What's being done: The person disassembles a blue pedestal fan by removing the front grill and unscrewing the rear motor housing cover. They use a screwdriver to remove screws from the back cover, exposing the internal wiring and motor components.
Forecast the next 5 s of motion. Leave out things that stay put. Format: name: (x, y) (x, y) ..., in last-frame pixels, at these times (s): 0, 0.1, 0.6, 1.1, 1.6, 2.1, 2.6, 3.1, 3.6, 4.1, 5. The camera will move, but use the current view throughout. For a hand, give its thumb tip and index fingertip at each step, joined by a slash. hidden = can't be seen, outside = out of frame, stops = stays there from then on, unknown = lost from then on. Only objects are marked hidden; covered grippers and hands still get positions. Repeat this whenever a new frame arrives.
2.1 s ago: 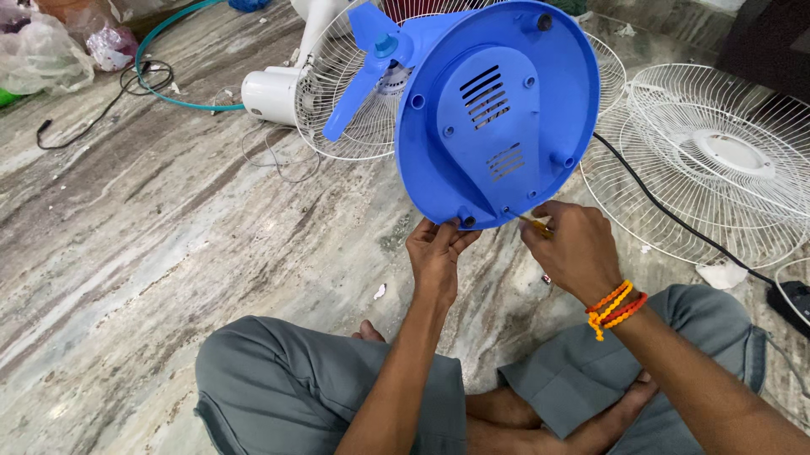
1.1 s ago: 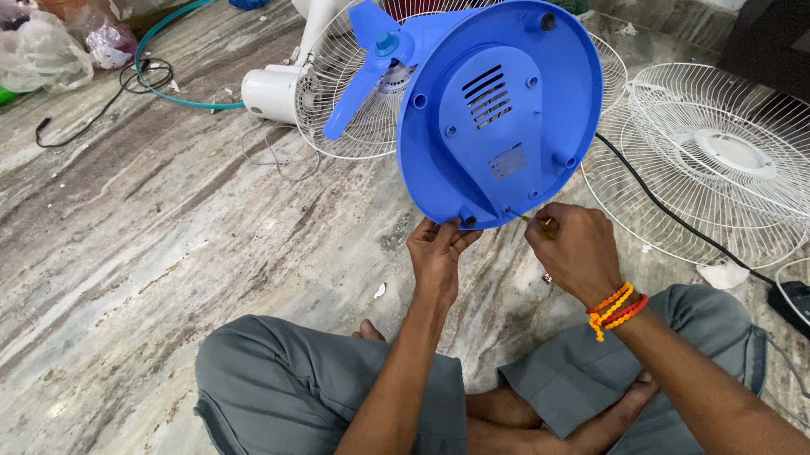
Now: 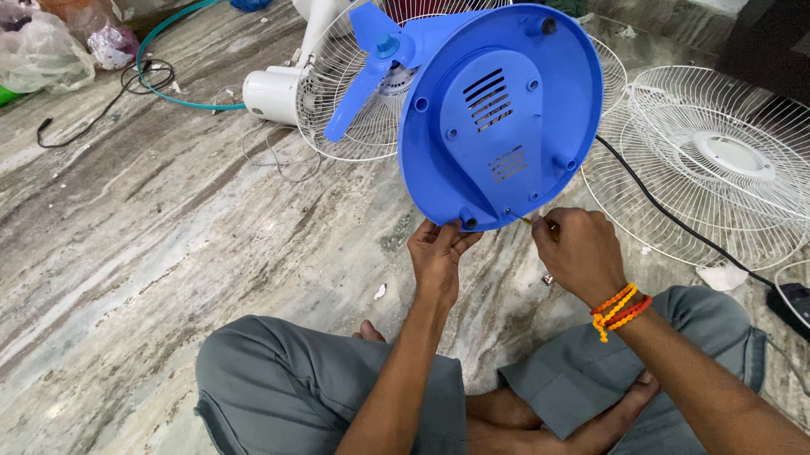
round blue fan base: (500, 119) (499, 118) (500, 117) (500, 117) (500, 116) (500, 116) (499, 117) (499, 116) (525, 117) (535, 125) (597, 122)
yellow-handled screwdriver: (543, 225) (541, 225) (543, 226) (542, 224) (541, 227) (541, 225) (538, 228) (543, 208) (553, 216) (566, 218) (625, 258)
white fan with blue blades: (392, 70) (392, 68) (393, 68) (391, 66) (392, 67) (391, 67) (391, 68) (393, 69) (390, 117) (402, 123) (402, 123)
left hand: (455, 218)/(461, 210) (455, 218)/(461, 210) (455, 217)/(461, 210) (455, 217)/(462, 210) (454, 217)/(462, 210) (454, 217)/(461, 209) (454, 218)/(460, 211) (456, 217)/(461, 209) (462, 216)/(469, 214) (475, 218)/(485, 222) (522, 219)/(534, 225)
right hand: (535, 221)/(545, 237) (534, 221)/(542, 228) (531, 223)/(541, 226) (535, 223)/(544, 233) (532, 227)/(541, 225) (533, 229)/(542, 221) (535, 236)/(540, 221) (545, 222)/(552, 217) (529, 217)/(548, 223) (543, 226)/(558, 226) (611, 231)/(605, 236)

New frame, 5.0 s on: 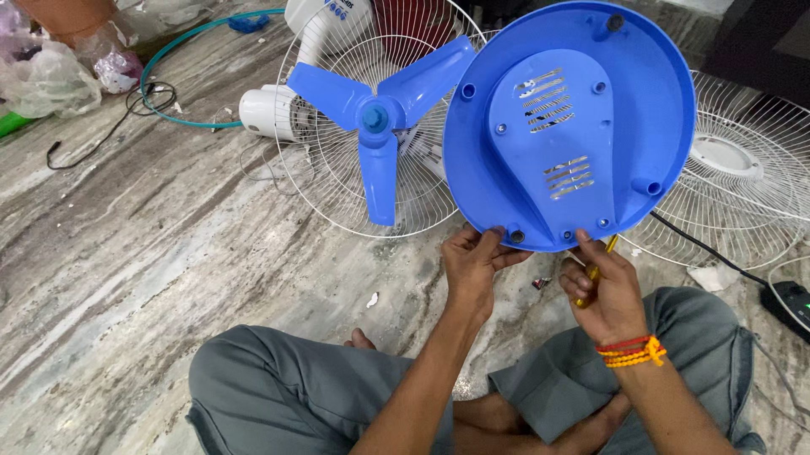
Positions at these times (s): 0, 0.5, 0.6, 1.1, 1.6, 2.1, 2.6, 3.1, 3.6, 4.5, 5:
round blue fan base: (567, 129) (569, 130) (569, 128) (578, 129) (575, 133) (576, 113) (590, 113) (628, 106) (691, 123) (726, 132) (740, 137)
yellow-handled screwdriver: (600, 262) (618, 248) (620, 248) (599, 233) (600, 234) (596, 243) (574, 248) (687, 235) (773, 217) (797, 191) (767, 196)
left hand: (498, 225)/(510, 231) (503, 225)/(515, 231) (503, 224)/(515, 229) (508, 225)/(518, 227) (508, 227)/(519, 227) (507, 212)/(518, 214) (512, 209)/(524, 210) (539, 202)/(550, 204) (612, 192)/(612, 195) (510, 216)/(486, 194) (502, 216)/(488, 177)
right hand: (586, 236)/(580, 240) (584, 238)/(597, 243) (584, 236)/(594, 241) (567, 238)/(586, 237) (579, 243)/(584, 249) (581, 255)/(578, 255) (564, 255)/(566, 257) (730, 197)/(674, 216) (730, 203)/(734, 223) (763, 170)/(757, 181) (738, 176)/(727, 197)

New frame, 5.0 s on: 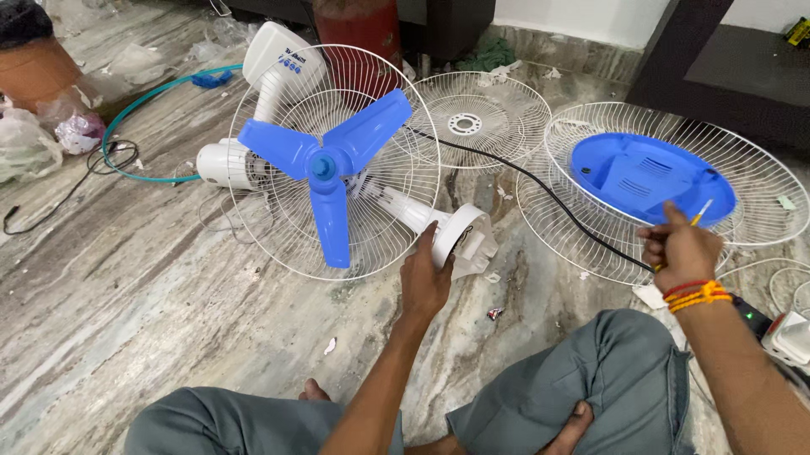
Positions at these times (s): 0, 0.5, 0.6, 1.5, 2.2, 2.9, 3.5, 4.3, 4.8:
yellow-handled screwdriver: (694, 222) (571, 242) (544, 253) (558, 234) (527, 225) (523, 241) (495, 192) (450, 147) (443, 148)
white fan with blue blades: (354, 185) (363, 182) (371, 182) (393, 189) (395, 167) (394, 169) stops
left hand: (451, 257)/(433, 220) (442, 233)/(426, 198) (442, 228)/(428, 195) (432, 239)/(428, 214) (384, 174)/(386, 162) (409, 217)/(389, 193) (410, 218)/(389, 197) (409, 226)/(390, 199) (408, 226)/(384, 197)
right hand: (666, 205)/(660, 225) (555, 222)/(549, 241) (548, 215)/(531, 241) (537, 237)/(547, 239) (499, 225)/(525, 220) (499, 246)/(505, 235) (490, 207)/(495, 184) (455, 152)/(454, 144) (449, 149)/(451, 146)

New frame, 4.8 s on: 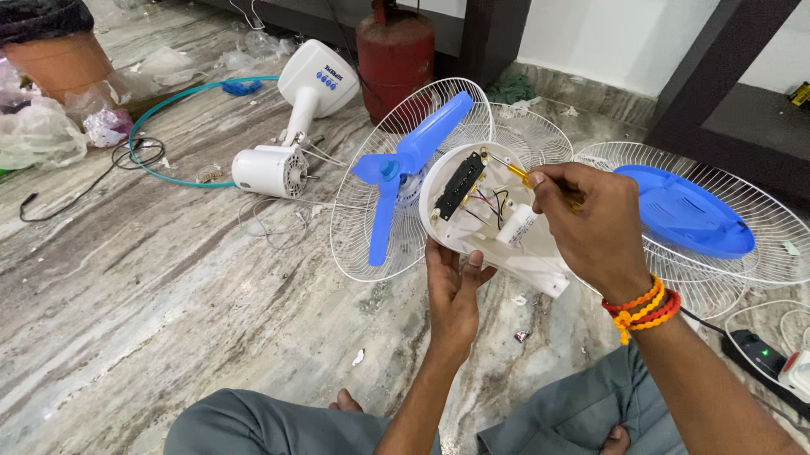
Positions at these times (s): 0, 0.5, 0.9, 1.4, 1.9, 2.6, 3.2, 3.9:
yellow-handled screwdriver: (525, 177) (524, 173) (523, 161) (521, 162) (523, 163) (532, 156) (525, 160) (532, 163)
left hand: (476, 250)/(445, 219) (478, 251)/(451, 221) (485, 252)/(455, 227) stops
right hand: (535, 178)/(532, 176) (532, 170)/(535, 171) (518, 158)/(522, 160) (518, 162)/(519, 163) (512, 171)/(516, 162) (520, 160)/(527, 152) (520, 154)/(540, 169) (514, 164)/(535, 157)

